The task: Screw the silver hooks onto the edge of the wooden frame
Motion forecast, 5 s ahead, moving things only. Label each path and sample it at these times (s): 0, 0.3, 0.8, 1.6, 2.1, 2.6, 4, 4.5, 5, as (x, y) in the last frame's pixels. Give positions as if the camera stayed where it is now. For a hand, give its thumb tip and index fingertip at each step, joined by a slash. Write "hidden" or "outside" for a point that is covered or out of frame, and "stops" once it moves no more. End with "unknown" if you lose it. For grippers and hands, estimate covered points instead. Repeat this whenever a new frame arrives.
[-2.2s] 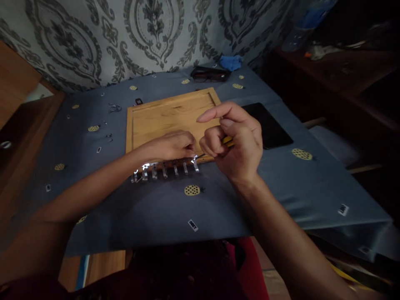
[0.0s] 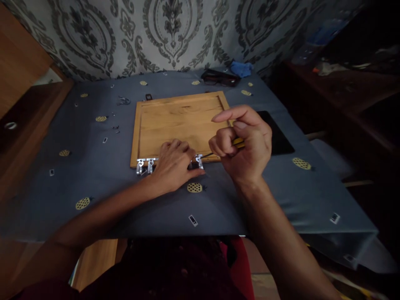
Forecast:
yellow and black screwdriver: (233, 143) (232, 145) (224, 131) (221, 134) (207, 133) (204, 137) (217, 133) (214, 133) (212, 134)
right hand: (230, 120)/(219, 121) (230, 121)/(221, 123) (219, 97)/(213, 101) (218, 102)/(211, 108) (210, 102)/(200, 106) (199, 124)/(202, 120) (219, 120)/(223, 125) (214, 120)/(222, 128) (212, 123)/(214, 124)

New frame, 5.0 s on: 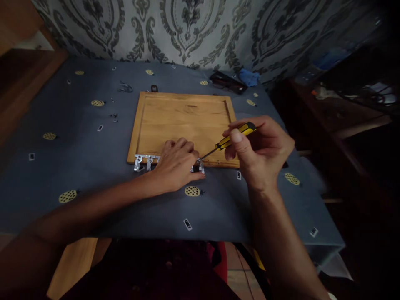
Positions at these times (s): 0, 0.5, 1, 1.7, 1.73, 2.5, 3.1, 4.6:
yellow and black screwdriver: (227, 141) (226, 145) (241, 140) (228, 140) (228, 141) (223, 144) (237, 139) (223, 145)
right hand: (231, 130)/(230, 130) (225, 140)/(234, 134) (244, 130)/(258, 125) (231, 130)/(241, 129) (230, 130)/(240, 130) (224, 139)/(233, 128) (246, 126)/(252, 124) (219, 140)/(230, 137)

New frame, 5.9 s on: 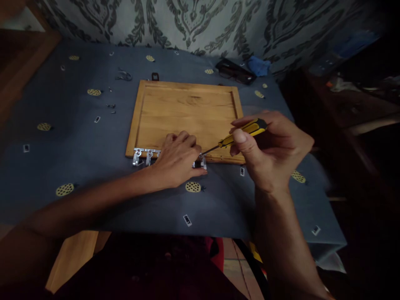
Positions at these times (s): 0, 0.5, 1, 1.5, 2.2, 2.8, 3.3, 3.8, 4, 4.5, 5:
yellow and black screwdriver: (232, 138) (231, 139) (228, 139) (235, 146) (231, 140) (227, 140) (229, 138) (252, 135) (236, 138) (231, 137) (227, 142)
right hand: (230, 130)/(231, 127) (223, 134)/(236, 134) (223, 135)/(232, 133) (224, 143)/(242, 139) (228, 132)/(238, 133) (217, 138)/(232, 135) (223, 137)/(230, 141) (256, 123)/(268, 130) (234, 125)/(246, 134) (226, 129)/(241, 135) (215, 143)/(230, 141)

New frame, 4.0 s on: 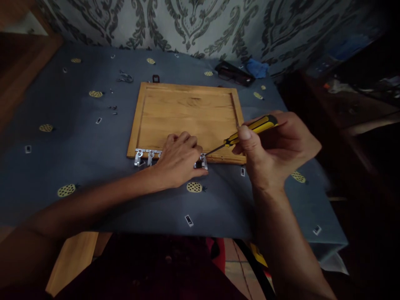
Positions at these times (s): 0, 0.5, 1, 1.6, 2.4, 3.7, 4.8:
yellow and black screwdriver: (237, 137) (232, 137) (228, 141) (231, 141) (232, 138) (245, 135) (229, 141)
right hand: (235, 125)/(247, 134) (227, 129)/(242, 135) (217, 143)/(231, 141) (221, 138)/(233, 142) (232, 129)/(235, 136) (246, 123)/(252, 131) (217, 138)/(228, 138)

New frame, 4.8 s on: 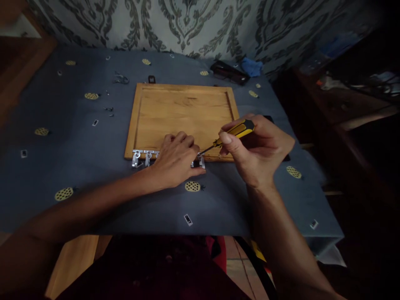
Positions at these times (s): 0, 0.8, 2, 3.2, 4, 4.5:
yellow and black screwdriver: (224, 139) (253, 131) (226, 138) (227, 137) (227, 138) (255, 130)
right hand: (212, 137)/(223, 137) (257, 120)/(258, 134) (212, 138)/(222, 137) (212, 132)/(228, 135) (215, 139)/(228, 140) (253, 121)/(254, 128)

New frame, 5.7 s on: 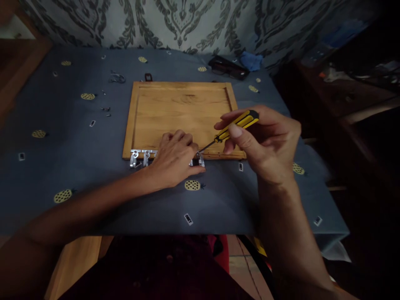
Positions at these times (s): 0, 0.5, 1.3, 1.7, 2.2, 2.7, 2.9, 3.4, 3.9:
yellow and black screwdriver: (227, 133) (227, 137) (249, 128) (233, 129) (229, 131) (230, 133) (230, 134) stops
right hand: (222, 128)/(222, 122) (211, 136)/(231, 135) (248, 110)/(258, 124) (220, 121)/(239, 130) (213, 126)/(231, 133) (224, 121)/(234, 133) (218, 125)/(233, 133) (223, 126)/(225, 123) (211, 134)/(228, 138)

